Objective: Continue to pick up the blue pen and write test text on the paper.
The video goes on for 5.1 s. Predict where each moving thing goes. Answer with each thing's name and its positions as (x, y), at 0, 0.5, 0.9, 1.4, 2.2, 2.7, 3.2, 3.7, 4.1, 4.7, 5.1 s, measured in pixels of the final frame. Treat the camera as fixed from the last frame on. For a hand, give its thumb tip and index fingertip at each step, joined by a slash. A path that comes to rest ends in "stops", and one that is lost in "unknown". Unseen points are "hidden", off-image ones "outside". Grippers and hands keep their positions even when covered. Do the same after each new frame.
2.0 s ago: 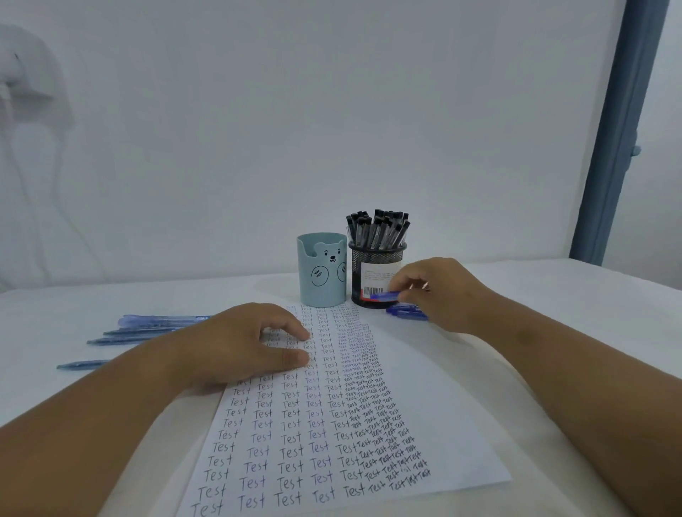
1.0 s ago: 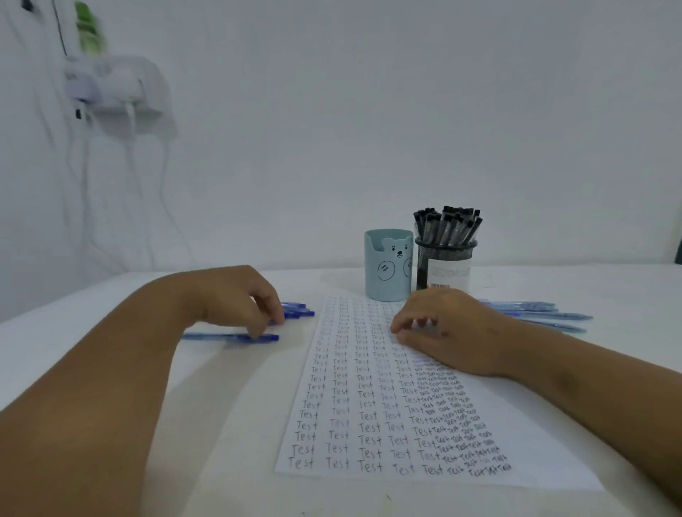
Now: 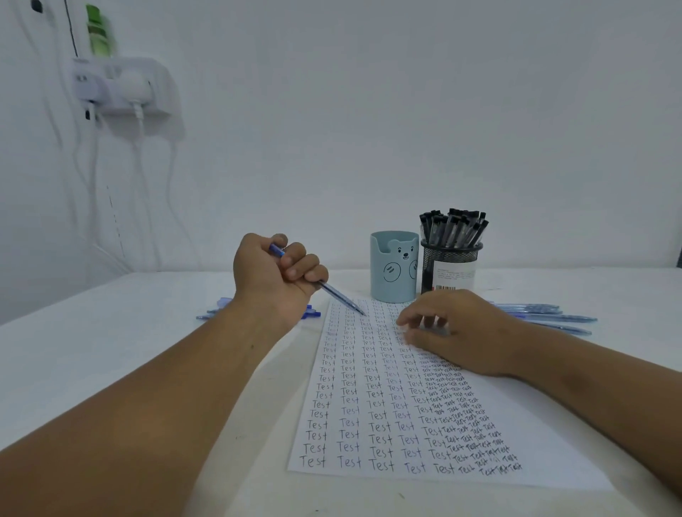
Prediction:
blue ballpoint pen: (319, 281) (377, 282) (485, 272) (480, 280) (480, 281) (478, 281) (480, 279) (481, 278) (480, 277) (481, 260) (480, 278)
left hand: (281, 253)/(281, 250) (337, 249)/(347, 253) (376, 294)/(377, 295) (380, 321)/(381, 329) (378, 340)/(381, 332) stops
right hand: (403, 331)/(395, 323) (392, 312)/(396, 314) (442, 287)/(440, 302) (444, 293)/(445, 309) (443, 295)/(444, 310) (443, 296)/(445, 312) (442, 294)/(447, 310) (442, 293)/(450, 311) (442, 294)/(450, 310) (449, 261)/(448, 258) (447, 277)/(456, 299)

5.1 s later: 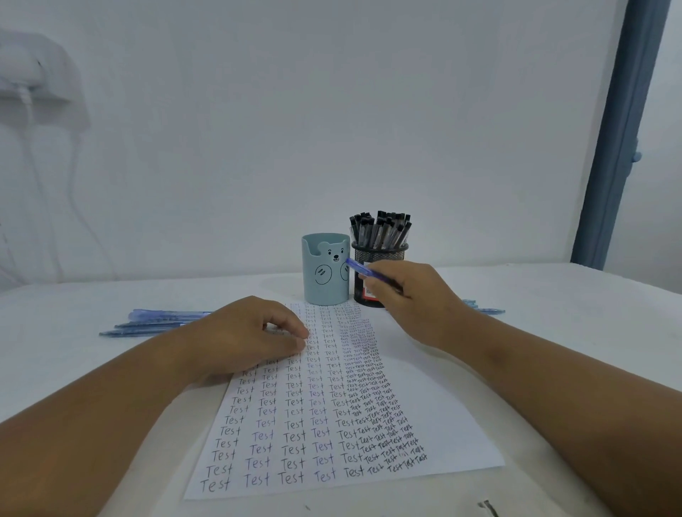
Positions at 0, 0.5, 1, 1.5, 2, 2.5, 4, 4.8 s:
blue ballpoint pen: (384, 278) (421, 285) hidden hidden hidden hidden hidden hidden
blue ballpoint pen: hidden hidden hidden hidden hidden hidden (310, 287) (395, 276)
left hand: (306, 342)/(312, 337) (307, 341)/(313, 335) (307, 341)/(312, 337) (229, 318)/(244, 308) (224, 326)/(235, 320) (215, 293)/(230, 294) (260, 253)/(260, 259) (322, 342)/(323, 330)
right hand: (373, 278)/(380, 299) (425, 290)/(410, 283) (434, 296)/(412, 286) (330, 336)/(323, 333) (335, 338)/(327, 336) (336, 337)/(328, 336) (321, 322)/(328, 306) (367, 297)/(364, 300)

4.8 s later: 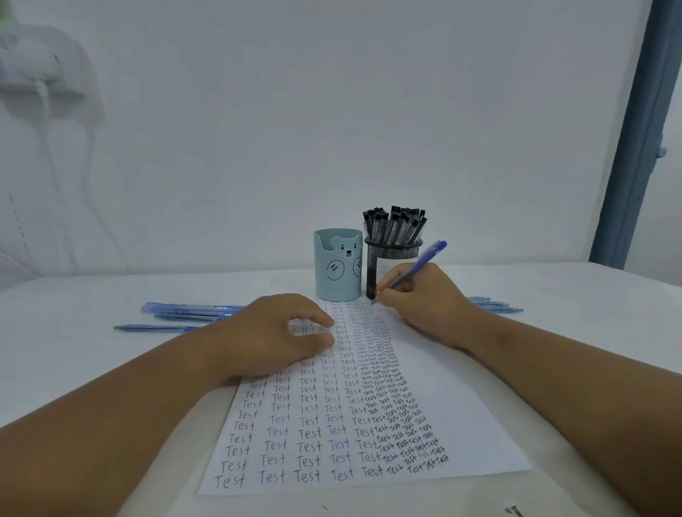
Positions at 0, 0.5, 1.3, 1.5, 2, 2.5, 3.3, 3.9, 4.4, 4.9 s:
blue ballpoint pen: (410, 272) (410, 273) (408, 274) (408, 274) (409, 273) (411, 272) (411, 272) (411, 272) (410, 273) (425, 257)
right hand: (380, 293)/(378, 296) (385, 294)/(385, 308) (383, 294)/(383, 308) (384, 294)/(385, 308) (384, 292)/(389, 309) (386, 291)/(389, 306) (386, 291)/(393, 306) (386, 291)/(397, 306) (384, 291)/(389, 308) (400, 254)/(391, 285)

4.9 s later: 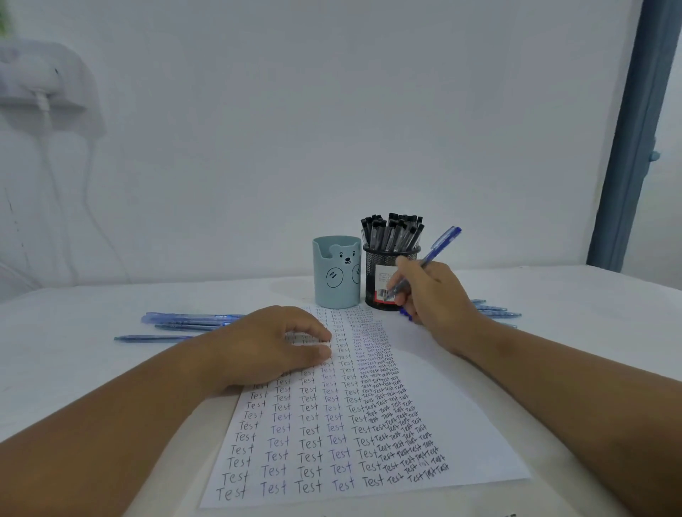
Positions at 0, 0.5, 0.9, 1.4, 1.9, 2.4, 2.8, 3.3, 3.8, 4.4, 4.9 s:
blue ballpoint pen: (423, 263) (402, 249) (395, 286) (430, 286) hidden hidden hidden hidden hidden hidden hidden
blue ballpoint pen: (165, 339) (165, 339) (165, 339) (165, 339) (165, 339) (165, 339) (165, 339) (212, 341) (217, 287) (276, 292) (410, 261)
left hand: (331, 350)/(333, 339) (333, 349)/(334, 338) (332, 349)/(333, 339) (333, 350)/(334, 339) (333, 350)/(336, 338) (329, 344)/(332, 337) (245, 307)/(258, 305) (217, 340)/(223, 340) (197, 232)/(203, 247) (239, 250)/(241, 263) (337, 304)/(340, 295)
right hand: (398, 261)/(390, 291) (395, 255)/(387, 255) (382, 283)/(387, 300) (416, 285)/(411, 282) (448, 304)/(425, 300) (412, 299)/(398, 303) (329, 328)/(330, 329) (333, 335)/(335, 344) (334, 334)/(336, 344) (324, 330)/(316, 310) (386, 294)/(384, 305)

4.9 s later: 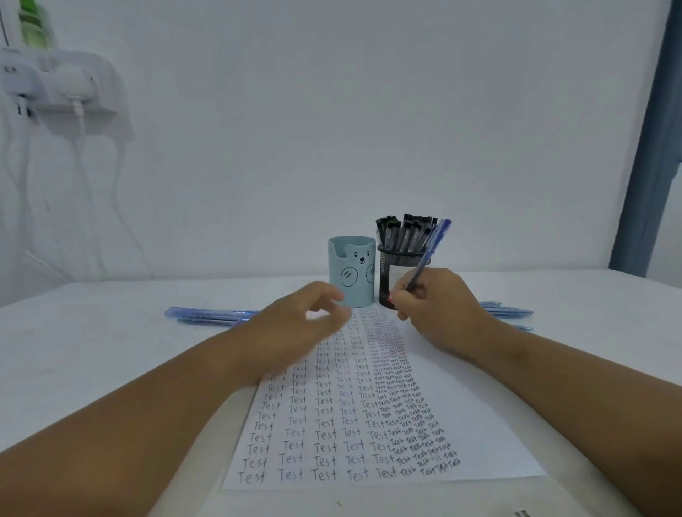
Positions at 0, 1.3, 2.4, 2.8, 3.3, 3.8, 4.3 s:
blue ballpoint pen: (424, 261) (419, 278) (420, 278) (420, 277) (421, 277) (421, 277) (466, 235)
left hand: (352, 302)/(354, 294) (349, 352)/(346, 334) stops
right hand: (400, 293)/(398, 304) (395, 297)/(396, 315) (397, 299)/(398, 315) (397, 299)/(400, 315) (398, 296)/(403, 313) (398, 298)/(405, 313) (445, 245)/(436, 246)

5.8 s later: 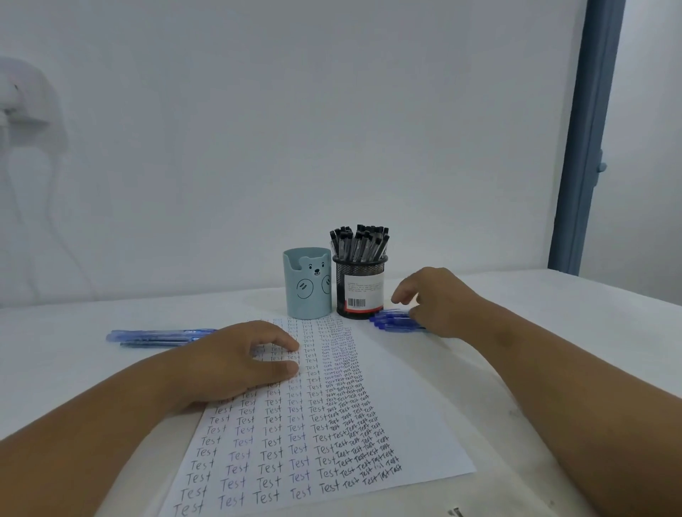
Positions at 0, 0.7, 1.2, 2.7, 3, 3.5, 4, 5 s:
blue ballpoint pen: hidden (185, 337) (190, 280) (284, 296) (377, 273) (372, 285) stops
left hand: (301, 367)/(303, 348) (180, 342)/(197, 331) (187, 279)/(197, 283) (258, 270)/(274, 283) (291, 302)/(304, 307) (304, 362)/(302, 346) stops
right hand: (422, 308)/(395, 301) (300, 345)/(299, 351) (302, 349)/(298, 352) (308, 318)/(309, 308) (360, 294)/(360, 305) (354, 305)/(352, 319) stops

